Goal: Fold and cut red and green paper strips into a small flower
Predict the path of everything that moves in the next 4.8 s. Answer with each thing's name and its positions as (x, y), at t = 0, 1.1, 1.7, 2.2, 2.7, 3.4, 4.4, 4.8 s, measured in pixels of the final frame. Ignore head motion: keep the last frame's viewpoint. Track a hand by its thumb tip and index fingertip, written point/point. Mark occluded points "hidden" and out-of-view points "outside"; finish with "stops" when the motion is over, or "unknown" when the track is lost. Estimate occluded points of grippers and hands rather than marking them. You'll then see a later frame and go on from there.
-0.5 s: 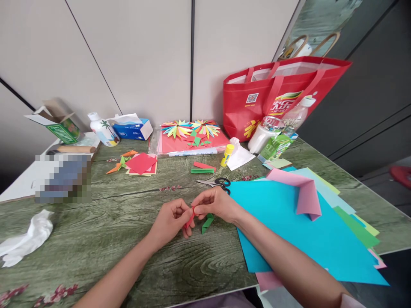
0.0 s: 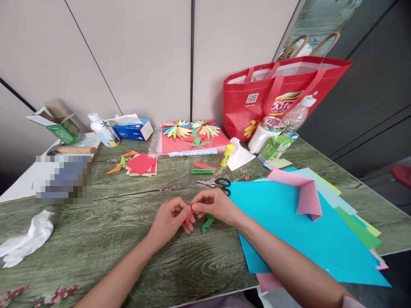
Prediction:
left hand: (195, 208)/(189, 216) (194, 212)/(194, 214) (196, 212)/(193, 215) (197, 212)/(195, 208) (197, 214)/(194, 219) (194, 208)/(190, 213) (191, 202)/(192, 213) (192, 203)/(194, 213)
right hand: (192, 208)/(191, 208) (195, 211)/(194, 213) (192, 212)/(195, 215) (194, 208)/(195, 213) (192, 210)/(193, 214) (191, 208)/(193, 206) (194, 198)/(188, 201) (193, 201)/(190, 202)

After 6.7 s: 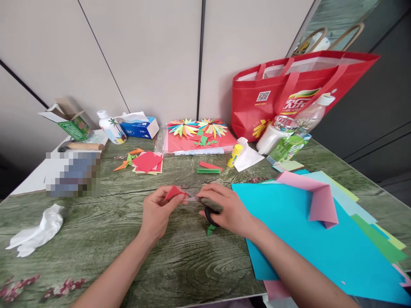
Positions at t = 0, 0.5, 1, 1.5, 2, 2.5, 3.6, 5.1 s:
folded red paper strip: (175, 193) (177, 193) (177, 192) (176, 192) (176, 191) (178, 190) (193, 220) (194, 209)
black-handled scissors: (204, 202) (204, 203) (204, 204) (205, 203) (206, 203) (206, 202) (209, 202) (212, 197)
left hand: (184, 196)/(181, 194) (185, 198)/(183, 195) (185, 198)/(182, 195) (186, 198)/(183, 195) (188, 199)/(185, 195) (188, 198)/(186, 196) (191, 207)/(199, 209) (198, 207)/(201, 206)
right hand: (204, 211)/(196, 198) (204, 210)/(195, 200) (206, 208)/(196, 199) (208, 206)/(195, 200) (209, 205)/(195, 198) (209, 203)/(196, 197) (199, 211)/(203, 203) (200, 205)/(203, 195)

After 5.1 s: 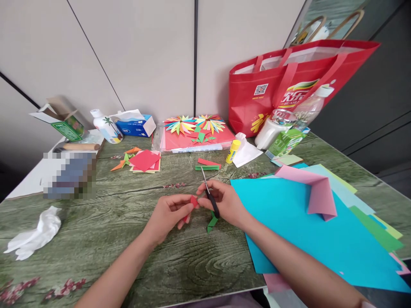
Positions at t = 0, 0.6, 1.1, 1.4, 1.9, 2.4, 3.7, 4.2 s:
folded red paper strip: (191, 207) (192, 203) (191, 199) (190, 196) (190, 196) hidden (186, 195) (184, 202)
folded green paper strip: (212, 222) (212, 222) (212, 222) (215, 219) (192, 193) (192, 196) (197, 188) (191, 191)
black-handled scissors: (209, 194) (208, 194) (218, 183) (216, 186) (214, 186) (212, 185) (213, 180) (213, 180)
left hand: (196, 205)/(199, 203) (189, 208)/(198, 209) (198, 211)/(204, 202) (212, 232)/(218, 233) (184, 194)/(187, 193) (191, 198)/(192, 193) (181, 194)/(184, 188) (186, 202)/(190, 196)
right hand: (198, 203)/(201, 193) (198, 205)/(200, 196) (206, 186)/(210, 181) (204, 190)/(208, 183) (202, 194)/(205, 185) (221, 193)/(210, 182) (200, 196)/(202, 195) (196, 195)/(197, 195)

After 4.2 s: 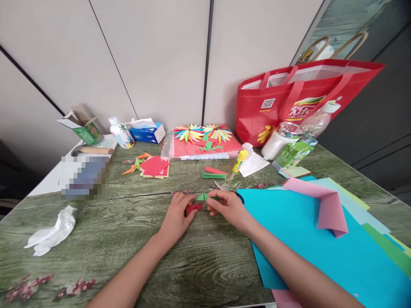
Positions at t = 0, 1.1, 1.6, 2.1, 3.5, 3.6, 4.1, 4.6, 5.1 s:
folded red paper strip: (194, 208) (195, 208) (197, 206) (199, 215) (204, 208) stops
folded green paper strip: (203, 198) (208, 204) (205, 206) (210, 200) (196, 203) (195, 204) (200, 209) stops
left hand: (194, 209)/(199, 202) (199, 205)/(200, 196) (203, 206)/(204, 204) (203, 205)/(205, 204) (203, 207)/(196, 198) (204, 208)/(198, 202) (206, 212)/(202, 208) (204, 211)/(202, 208) (204, 208)/(203, 211)
right hand: (205, 201)/(205, 202) (210, 199)/(211, 189) (208, 202)/(210, 199) (211, 200)/(213, 192) (203, 215)/(199, 205) (202, 218)/(198, 206) (203, 210)/(201, 204) (203, 209)/(205, 204) (202, 208)/(206, 206)

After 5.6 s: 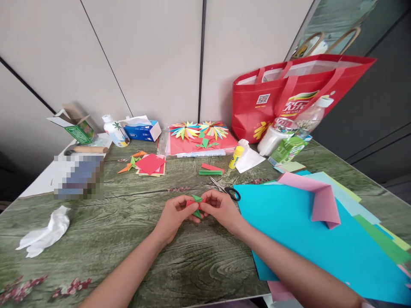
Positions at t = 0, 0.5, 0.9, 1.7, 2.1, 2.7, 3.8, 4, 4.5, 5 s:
folded green paper strip: (197, 205) (196, 206) (196, 208) (188, 202) (191, 201) (195, 203) (202, 206) (202, 204) (201, 206) (200, 208)
left hand: (200, 205)/(201, 206) (200, 206)/(198, 207) (199, 206)/(196, 207) (194, 202)/(190, 203) (197, 205)/(192, 205) (201, 209)/(197, 209) (203, 214)/(201, 211) (203, 213)/(199, 201) (200, 207)/(199, 208) (201, 207)/(198, 209)
right hand: (198, 206)/(203, 204) (199, 205)/(200, 199) (200, 204)/(200, 200) (198, 212)/(191, 214) (198, 211)/(195, 212) (198, 214)/(196, 201) (196, 212)/(196, 208) (200, 202)/(202, 200) stops

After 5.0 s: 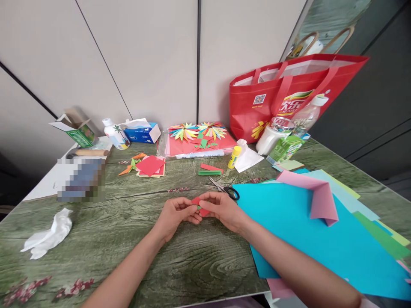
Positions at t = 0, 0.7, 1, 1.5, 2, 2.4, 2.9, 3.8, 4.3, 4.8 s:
folded red paper strip: (200, 206) (199, 203) (199, 202) (200, 203) (201, 204) (201, 206) (203, 203) (202, 202) (198, 197) (194, 200)
left hand: (200, 207)/(197, 209) (198, 204)/(197, 209) (199, 205)/(197, 210) (201, 208)/(198, 213) (204, 211)/(198, 215) (204, 212)/(199, 217) (206, 213)/(200, 215) (202, 209)/(199, 212) (196, 203)/(195, 205) (197, 203)/(195, 208)
right hand: (201, 204)/(199, 201) (199, 210)/(198, 200) (200, 210)/(198, 200) (200, 212)/(198, 202) (202, 213)/(200, 201) (203, 215)/(200, 201) (202, 214)/(200, 200) (201, 213)/(204, 201) (203, 202)/(197, 194) (198, 210)/(194, 197)

